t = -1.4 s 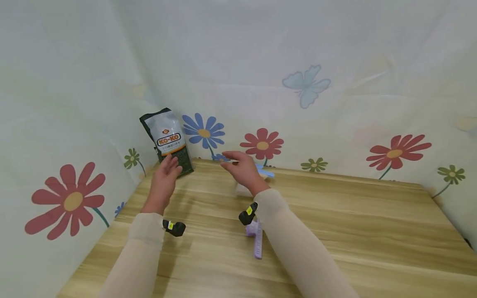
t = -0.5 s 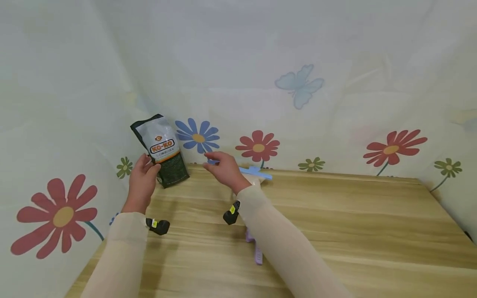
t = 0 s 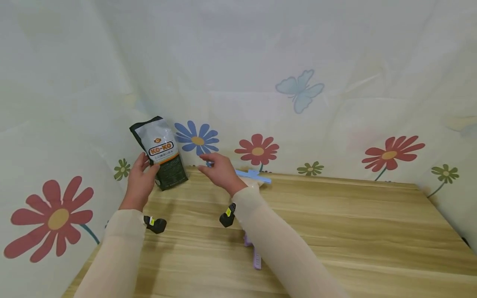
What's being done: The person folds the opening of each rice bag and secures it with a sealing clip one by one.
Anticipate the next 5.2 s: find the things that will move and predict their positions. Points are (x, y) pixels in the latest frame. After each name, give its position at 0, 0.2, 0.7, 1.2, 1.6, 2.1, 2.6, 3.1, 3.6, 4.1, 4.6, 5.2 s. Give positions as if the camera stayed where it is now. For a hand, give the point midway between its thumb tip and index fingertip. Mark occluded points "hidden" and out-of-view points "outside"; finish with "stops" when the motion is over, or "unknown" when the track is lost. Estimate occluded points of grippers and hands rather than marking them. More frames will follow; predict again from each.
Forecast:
green and silver KO-KO rice bag: (162, 154) (163, 154) (165, 156) (169, 158) (175, 164) (179, 171) (181, 173) (184, 175) (191, 180) (199, 187) stops
left hand: (148, 156) (148, 155) (153, 154) (155, 156) (160, 163) (163, 169) (163, 171) (163, 166) (170, 166) (177, 170) (174, 170) (183, 156)
right hand: (196, 161) (194, 161) (191, 161) (191, 162) (191, 158) (187, 150) (189, 154) (191, 153) (199, 155) (207, 160) (206, 163) (201, 162)

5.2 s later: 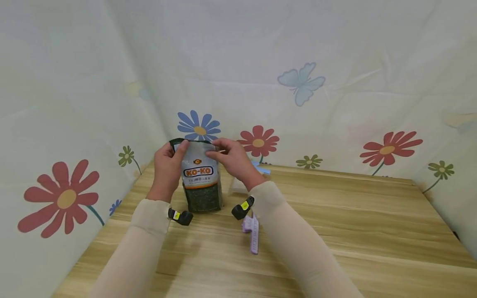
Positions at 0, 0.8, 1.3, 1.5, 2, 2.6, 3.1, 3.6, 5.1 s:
left hand: (186, 145) (185, 143) (182, 143) (181, 143) (191, 144) (190, 144) (187, 144) (187, 142) (193, 155)

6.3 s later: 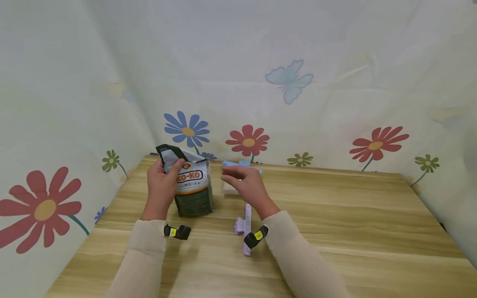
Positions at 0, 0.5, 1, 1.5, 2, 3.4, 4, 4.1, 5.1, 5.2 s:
purple sealing clip: (245, 227) (245, 227) (245, 227) (245, 227) (245, 230) (232, 231) (231, 218) (230, 217) (230, 195) (230, 194)
right hand: (218, 174) (224, 182) (223, 192) (226, 205) (229, 221) (228, 225) (228, 211) (228, 210) (228, 194) (228, 193)

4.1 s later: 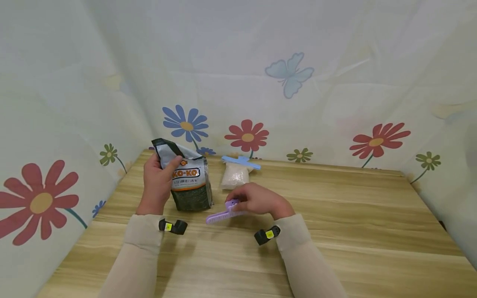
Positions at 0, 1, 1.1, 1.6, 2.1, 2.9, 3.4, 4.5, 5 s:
purple sealing clip: (227, 213) (228, 191) (228, 189) (228, 182) (229, 177) (226, 170) (224, 167) (217, 166) (213, 164)
right hand: (226, 205) (226, 190) (226, 189) (229, 181) (230, 175) (229, 168) (228, 165) (219, 163) (216, 161)

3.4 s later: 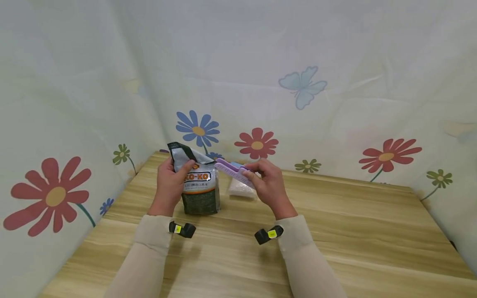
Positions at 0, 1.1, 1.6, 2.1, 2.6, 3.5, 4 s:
purple sealing clip: (236, 172) (228, 171) (225, 169) (221, 169) (216, 168) stops
right hand: (239, 170) (230, 168) (227, 165) (224, 165) (219, 164) (218, 166) (216, 167)

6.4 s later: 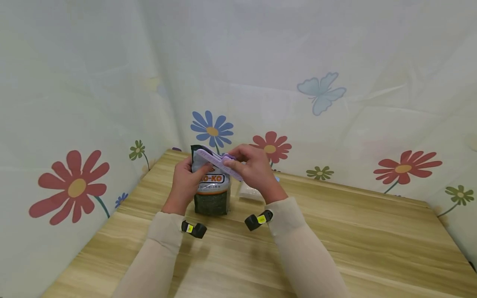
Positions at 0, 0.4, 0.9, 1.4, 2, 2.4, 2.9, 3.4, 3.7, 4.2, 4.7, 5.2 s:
purple sealing clip: (221, 164) (219, 162) (216, 160) (215, 159) (214, 159) (213, 158) (213, 157) stops
left hand: (208, 161) (207, 161) (208, 160) (208, 160) (208, 160) (208, 160) (207, 159) (205, 158) (201, 158) (200, 173) (199, 181) (199, 180)
right hand: (221, 160) (219, 158) (217, 156) (215, 155) (215, 155) (215, 155) (214, 153) (220, 154) (225, 160) (220, 174) (217, 177) (216, 178)

